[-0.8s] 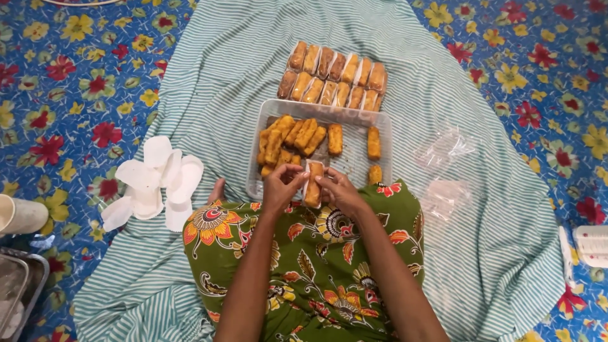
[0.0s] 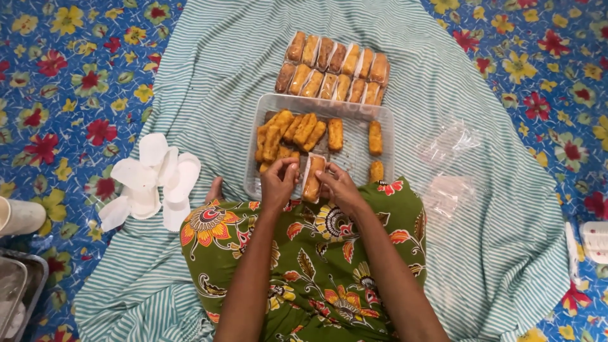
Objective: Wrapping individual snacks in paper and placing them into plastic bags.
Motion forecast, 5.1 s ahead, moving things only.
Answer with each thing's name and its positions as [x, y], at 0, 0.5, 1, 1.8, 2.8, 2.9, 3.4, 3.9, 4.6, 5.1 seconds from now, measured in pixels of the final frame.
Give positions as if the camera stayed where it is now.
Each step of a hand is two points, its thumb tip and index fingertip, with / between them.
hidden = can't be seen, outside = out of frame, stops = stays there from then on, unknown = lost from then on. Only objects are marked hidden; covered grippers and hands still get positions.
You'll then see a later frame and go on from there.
left hand: [294, 165]/[297, 162] [304, 172]/[303, 168] [297, 168]/[296, 169] [302, 169]/[300, 165] [300, 166]/[296, 165] [296, 164]/[294, 164] [303, 171]/[297, 166] [296, 166]/[294, 165] [295, 163]/[295, 163] [303, 168]/[298, 164]
right hand: [315, 171]/[315, 164] [316, 170]/[317, 163] [309, 184]/[308, 174] [310, 176]/[309, 169] [308, 180]/[307, 171] [306, 181]/[306, 174] [311, 178]/[310, 169] stops

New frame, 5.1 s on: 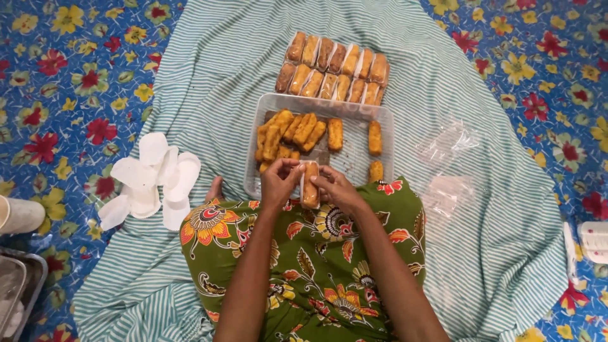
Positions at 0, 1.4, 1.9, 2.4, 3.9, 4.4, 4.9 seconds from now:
fried snack in white paper and clear plastic wrapper: [310, 184] [321, 167] [320, 167] [321, 166] [355, 125] [376, 85] [365, 89]
left hand: [303, 167]/[298, 163] [318, 184]/[308, 168] [321, 183]/[311, 170] [319, 183]/[309, 170] [316, 184]/[315, 178] [326, 189]/[323, 179] [327, 191]/[326, 181]
right hand: [310, 177]/[309, 169] [325, 165]/[326, 159] [324, 165]/[325, 156] [324, 169]/[327, 153] [345, 128]/[361, 113] [366, 90]/[381, 78] [353, 96]/[368, 85]

